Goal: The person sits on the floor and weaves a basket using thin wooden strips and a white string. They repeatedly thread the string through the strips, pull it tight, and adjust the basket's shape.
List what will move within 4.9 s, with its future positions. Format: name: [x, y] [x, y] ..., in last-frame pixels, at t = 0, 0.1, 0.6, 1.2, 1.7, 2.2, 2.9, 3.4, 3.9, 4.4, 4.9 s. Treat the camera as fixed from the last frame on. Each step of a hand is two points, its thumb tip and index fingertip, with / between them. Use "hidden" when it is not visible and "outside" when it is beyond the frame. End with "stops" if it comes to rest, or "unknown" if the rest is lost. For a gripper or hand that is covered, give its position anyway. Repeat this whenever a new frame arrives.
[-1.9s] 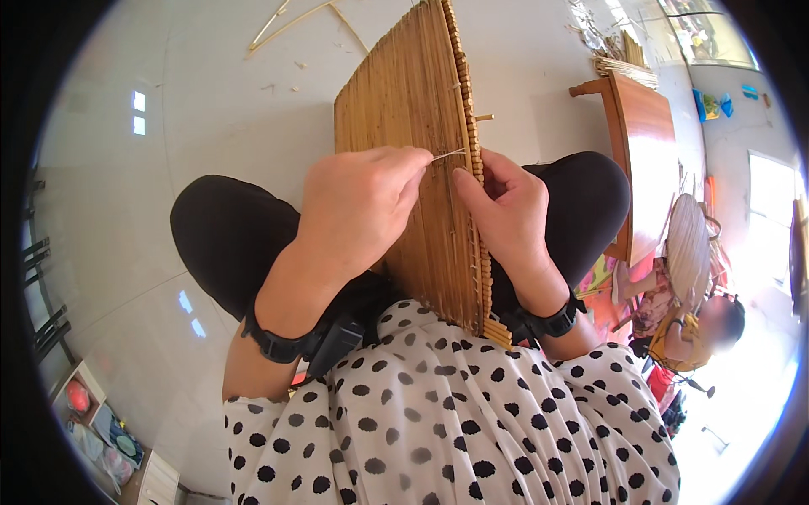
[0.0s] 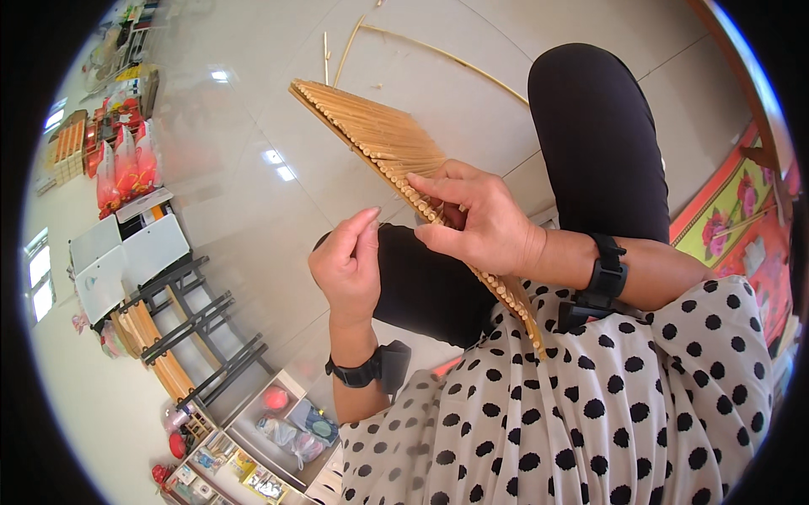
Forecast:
woven wooden strip panel: [411, 167] [406, 170] [408, 177] [394, 175] [425, 189] [442, 164] [337, 153] [346, 157] [373, 190] [453, 164] [442, 121]
metal sewing needle: [384, 215] [382, 218] [389, 208] [384, 210] [404, 177] [465, 105] hidden hidden [460, 189] [477, 136] [483, 104]
left hand: [369, 222]/[372, 211] [369, 226]/[370, 214] [379, 218]/[379, 208] [374, 220]/[371, 220] [402, 181]/[389, 179] [522, 284]/[471, 228] [414, 218]/[365, 177] [255, 185]/[226, 153] [240, 154]/[214, 112] [405, 133]/[383, 114] [487, 111]/[477, 105]
right hand: [424, 233]/[407, 182] [422, 237]/[404, 186] [422, 241]/[403, 192] [422, 232]/[402, 185] [438, 213]/[418, 167] [478, 144]/[463, 118] [508, 43]/[494, 10] [494, 94]/[464, 31] [473, 182]/[469, 154] [486, 129]/[512, 130] [499, 100]/[520, 107]

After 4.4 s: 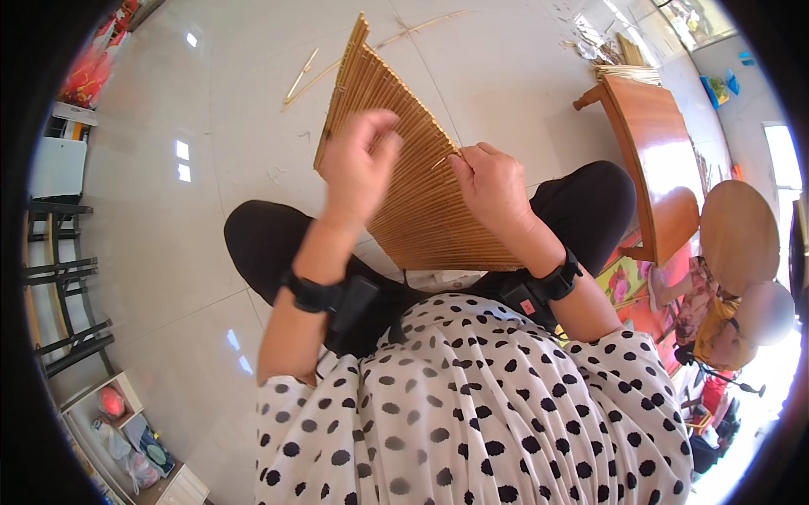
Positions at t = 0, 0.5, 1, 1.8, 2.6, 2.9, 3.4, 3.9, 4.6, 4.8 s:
woven wooden strip panel: [411, 177] [412, 146] [394, 139] [424, 170] [405, 182] [395, 161] [387, 155] [399, 160] stops
white string: hidden hidden hidden [434, 146] [271, 210] [319, 201] [432, 148] [415, 151] [427, 156] [432, 153]
metal sewing needle: [439, 163] [454, 142] [435, 140] [357, 116] [421, 148] [435, 156] [422, 159] [408, 162] [432, 166] [432, 164]
left hand: [393, 136]/[388, 114] [454, 148]/[449, 142] [433, 144]/[426, 143] [361, 123]/[372, 124] [365, 155]/[372, 154] [430, 160]/[427, 155] [437, 163]/[437, 164] [400, 168]/[396, 165] [413, 173]/[414, 170] [417, 174]/[420, 167]
right hand: [450, 159]/[464, 168] [464, 145]/[472, 157] [450, 136]/[463, 157] [466, 141]/[475, 160] [445, 153]/[462, 166] [446, 154]/[462, 167] [440, 154]/[451, 159] [442, 165]/[450, 154] [450, 161]/[455, 156] [449, 160]/[456, 157]

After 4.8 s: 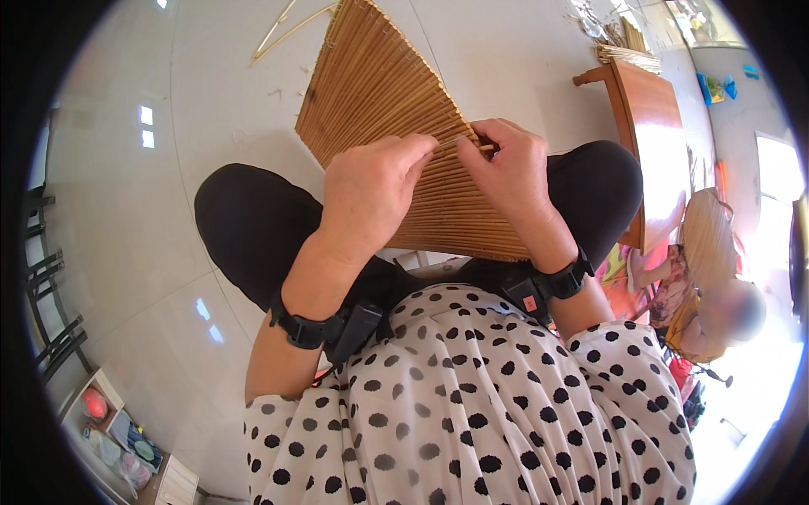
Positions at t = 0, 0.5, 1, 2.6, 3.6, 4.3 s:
metal sewing needle: [445, 143] [443, 143] [442, 140] hidden [429, 150] [409, 163]
right hand: [461, 138]/[468, 134] [460, 139]/[469, 135] [459, 140]/[467, 136] [454, 141]/[462, 135] [445, 156]/[451, 146] [433, 166]/[447, 162]

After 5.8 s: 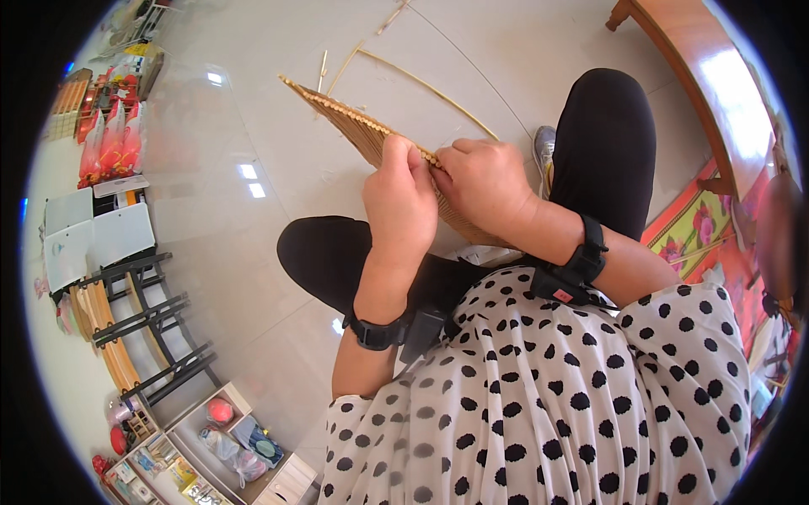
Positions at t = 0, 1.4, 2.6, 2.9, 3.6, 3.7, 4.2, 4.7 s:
woven wooden strip panel: [386, 149] [428, 162] [461, 165] [458, 165] [460, 171] [461, 169] [454, 167] [440, 170]
white string: hidden [442, 142] hidden hidden [444, 132] [417, 127] [346, 152] [436, 137]
metal sewing needle: hidden hidden [460, 121] [450, 124] [368, 86] [346, 113] [154, 212] [440, 148]
left hand: [419, 161]/[410, 161] [406, 186]/[393, 186] [469, 127]/[468, 126] [436, 120]/[438, 125] [387, 104]/[400, 105] [339, 109]/[352, 102] [161, 222]/[168, 209] [419, 160]/[418, 157]
right hand: [441, 176]/[450, 175] [442, 101]/[432, 88] [477, 138]/[505, 154] [482, 133]/[509, 150] [476, 137]/[502, 152] [476, 137]/[502, 150] [476, 143]/[492, 143] [467, 160]/[473, 151]

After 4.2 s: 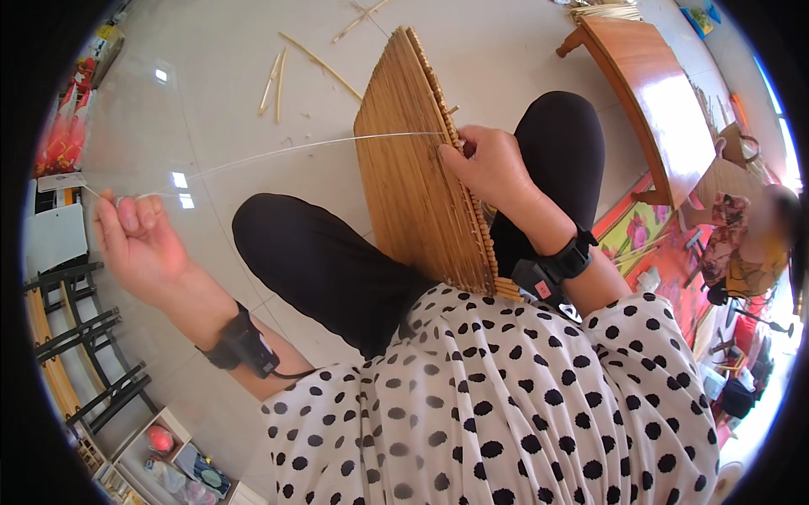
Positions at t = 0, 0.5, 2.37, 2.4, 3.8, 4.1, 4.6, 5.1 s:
woven wooden strip panel: [417, 170] [404, 172] [406, 164] [407, 164] [347, 180] [338, 180] stops
white string: [310, 145] [410, 135] [408, 148] [409, 148] hidden hidden hidden hidden
metal sewing needle: [94, 192] [413, 148] [410, 149] [410, 149] [330, 229] [332, 223] [334, 219] [332, 209]
left hand: [99, 206]/[109, 191] [390, 158]/[388, 155] [390, 171]/[392, 161] [390, 171]/[392, 161] [320, 246]/[320, 234] [320, 240]/[319, 229] [325, 227]/[326, 218] [320, 220]/[319, 221]
right hand: [443, 148]/[456, 149] [434, 163]/[440, 155] [429, 164]/[432, 148] [429, 164]/[432, 148] [370, 241]/[346, 200] [370, 237]/[345, 197] [367, 238]/[342, 199] [367, 223]/[345, 192]

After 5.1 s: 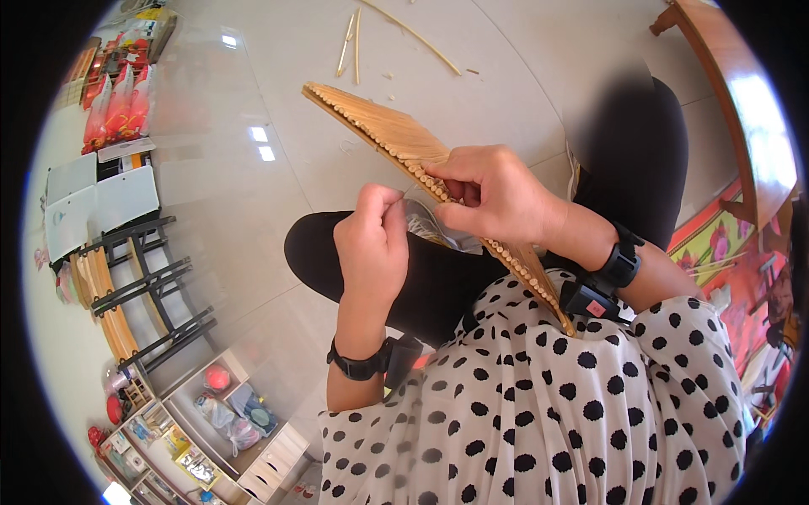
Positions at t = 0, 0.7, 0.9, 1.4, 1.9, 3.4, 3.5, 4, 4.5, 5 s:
woven wooden strip panel: [417, 158] [463, 147] [483, 147] [396, 94] [377, 98] [460, 160] [459, 159] [456, 151] [487, 162] [486, 165]
white string: hidden hidden hidden hidden hidden hidden hidden hidden [482, 141] [353, 184]
metal sewing needle: [410, 191] hidden hidden hidden [456, 53] [513, 152] [514, 153] [496, 157] [409, 146] hidden
left hand: [396, 202]/[395, 203] [440, 175]/[410, 150] [544, 303]/[493, 211] [347, 125]/[313, 90] [224, 76]/[226, 59] [509, 162]/[504, 148] [508, 159]/[503, 149] [490, 158]/[487, 154] [453, 139]/[449, 147] [203, 221]/[211, 207]
right hand: [445, 210]/[423, 175] [457, 151]/[454, 127] [468, 113]/[469, 98] [551, 39]/[539, 21] [545, 70]/[546, 23] [520, 160]/[538, 163] [519, 161]/[539, 166] [512, 159]/[530, 166] [525, 145]/[547, 159] [535, 141]/[550, 150]

